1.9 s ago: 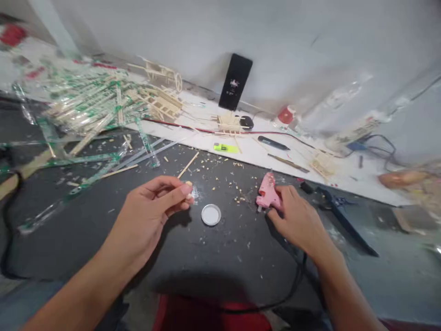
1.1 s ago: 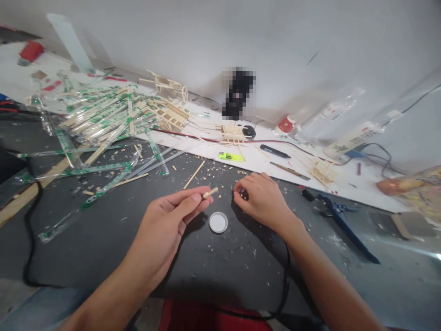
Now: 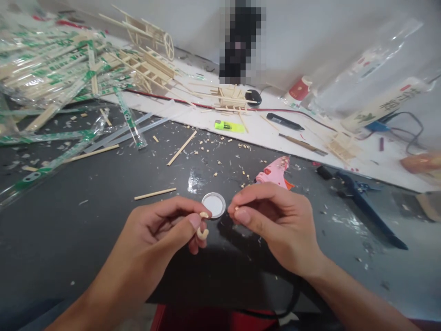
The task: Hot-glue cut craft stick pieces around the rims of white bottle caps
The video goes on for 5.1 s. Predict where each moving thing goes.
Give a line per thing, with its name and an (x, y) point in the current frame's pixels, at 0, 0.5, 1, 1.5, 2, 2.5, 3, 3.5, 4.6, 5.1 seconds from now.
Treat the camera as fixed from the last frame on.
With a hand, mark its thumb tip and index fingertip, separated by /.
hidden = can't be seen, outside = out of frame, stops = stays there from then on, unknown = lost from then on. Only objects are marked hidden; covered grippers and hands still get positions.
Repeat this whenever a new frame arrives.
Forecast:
segmented wooden ring: (203, 226) (208, 232) (211, 235) (215, 240) (215, 242) (217, 243) (217, 242) (219, 227) (219, 246) (193, 206)
small cut craft stick piece: (236, 209) (226, 218) (224, 226) (222, 230) (222, 231) (223, 232) (222, 232) (219, 217) hidden hidden
left hand: (204, 214)/(211, 221) (209, 216)/(217, 223) (216, 217)/(224, 230) (220, 222)/(228, 226) (218, 223)/(227, 224) (221, 226)/(228, 223) (222, 226)/(230, 222) (222, 221)/(219, 218) (225, 239)/(222, 220) (196, 206)/(194, 195)
right hand: (228, 217)/(234, 206) (220, 224)/(221, 217) (220, 232)/(220, 230) (215, 241)/(216, 231) (222, 237)/(220, 227) (222, 238)/(220, 233) (220, 237)/(219, 232) (256, 222)/(231, 216) (229, 236)/(232, 251) (266, 202)/(277, 212)

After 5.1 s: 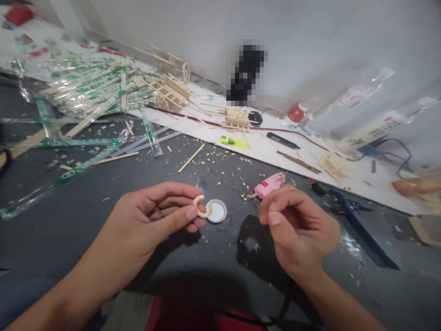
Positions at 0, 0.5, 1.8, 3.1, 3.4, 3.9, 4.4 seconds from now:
segmented wooden ring: (203, 207) (192, 213) (259, 244) (239, 216) (203, 196) (197, 203) (197, 216)
left hand: (206, 207)/(204, 198) (198, 203)/(197, 204) (265, 227)/(261, 232) (242, 207)/(233, 207) (206, 189)/(197, 189) (205, 196)/(201, 191) (201, 205)/(201, 205)
right hand: (263, 209)/(270, 216) (308, 165)/(301, 189) (259, 236)/(273, 233) (279, 206)/(280, 196) (273, 182)/(267, 168) (238, 188)/(231, 187) (230, 181)/(228, 186)

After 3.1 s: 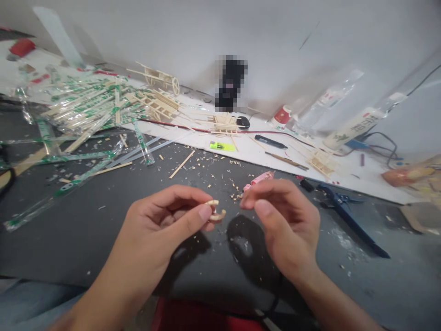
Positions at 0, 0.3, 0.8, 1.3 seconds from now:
segmented wooden ring: (216, 211) (187, 197) (182, 204) (181, 215)
left hand: (217, 203)/(211, 204) (188, 190)/(182, 191) (188, 196)/(186, 193) (184, 205)/(186, 205)
right hand: (252, 200)/(250, 191) (255, 181)/(248, 168) (226, 189)/(220, 188) (219, 184)/(218, 188)

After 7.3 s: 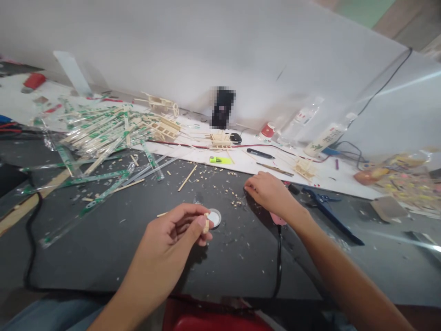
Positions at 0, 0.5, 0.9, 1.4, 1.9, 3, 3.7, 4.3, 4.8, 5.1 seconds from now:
segmented wooden ring: (206, 224) (217, 243) (215, 241) (215, 242) (217, 242) (218, 240) (217, 232) stops
small cut craft stick piece: hidden (229, 228) (224, 229) (218, 233) (220, 235) (220, 234) (218, 228) (220, 234) stops
left hand: (209, 213)/(210, 217) (223, 231)/(221, 237) (219, 230)/(221, 237) (220, 234)/(226, 235) (219, 233)/(221, 235) (216, 235)/(219, 235) (217, 232)/(215, 232) (219, 237)/(218, 236) stops
right hand: (248, 187)/(248, 192) (227, 227)/(228, 228) (222, 233)/(222, 228) (218, 238)/(215, 234) (226, 234)/(220, 226) (220, 238)/(218, 235) (220, 239)/(217, 225) (219, 235)/(218, 233) stops

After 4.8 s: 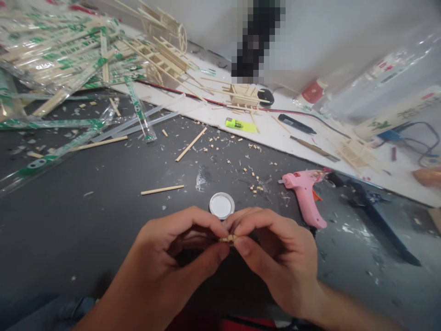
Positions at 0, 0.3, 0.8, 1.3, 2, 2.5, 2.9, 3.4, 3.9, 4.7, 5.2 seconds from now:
segmented wooden ring: (229, 239) (229, 239) (230, 239) (228, 242) (278, 237) (279, 234) (271, 230) (268, 231) (262, 237) (258, 233) (257, 234)
small cut craft stick piece: (233, 238) (233, 238) (234, 233) (233, 233) (277, 231) (276, 229) (272, 227) (269, 226) hidden hidden hidden
left hand: (227, 244)/(227, 244) (228, 242)/(228, 242) (228, 239)/(228, 235) (227, 236)/(225, 234) (244, 231)/(257, 237) (247, 231)/(267, 238) (242, 231)/(267, 240) (241, 229)/(263, 238) (253, 239)/(282, 236) (244, 233)/(264, 236) (241, 233)/(263, 239)
right hand: (231, 239)/(232, 243) (231, 240)/(233, 242) (243, 240)/(236, 235) (269, 214)/(266, 244) (271, 258)/(281, 233) (264, 246)/(281, 244) (259, 236)/(273, 241) (259, 234)/(271, 244) (257, 233)/(261, 242) (260, 238)/(258, 237) (258, 230)/(254, 231)

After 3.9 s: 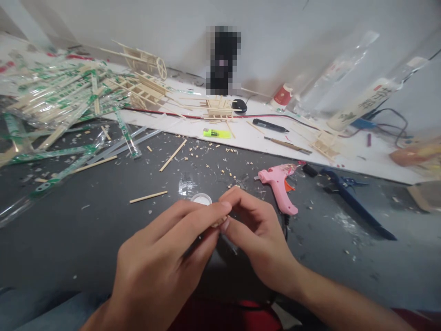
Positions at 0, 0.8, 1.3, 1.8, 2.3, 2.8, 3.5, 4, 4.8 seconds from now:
segmented wooden ring: (220, 222) (215, 219) (215, 220) (166, 192) (202, 227) (214, 237) (222, 249) (223, 246) (227, 247)
left hand: (211, 223)/(231, 217) (207, 220)/(217, 219) (203, 220)/(215, 221) (158, 193)/(156, 179) (215, 211)/(205, 204) (222, 227)/(216, 219) (237, 257)/(223, 230) (238, 250)/(219, 225) (241, 254)/(213, 236)
right hand: (218, 220)/(221, 226) (214, 221)/(218, 222) (217, 217)/(216, 219) (237, 184)/(230, 202) (255, 165)/(265, 199) (233, 234)/(227, 233) (228, 241)/(218, 240) (232, 227)/(221, 215) (211, 243)/(210, 237)

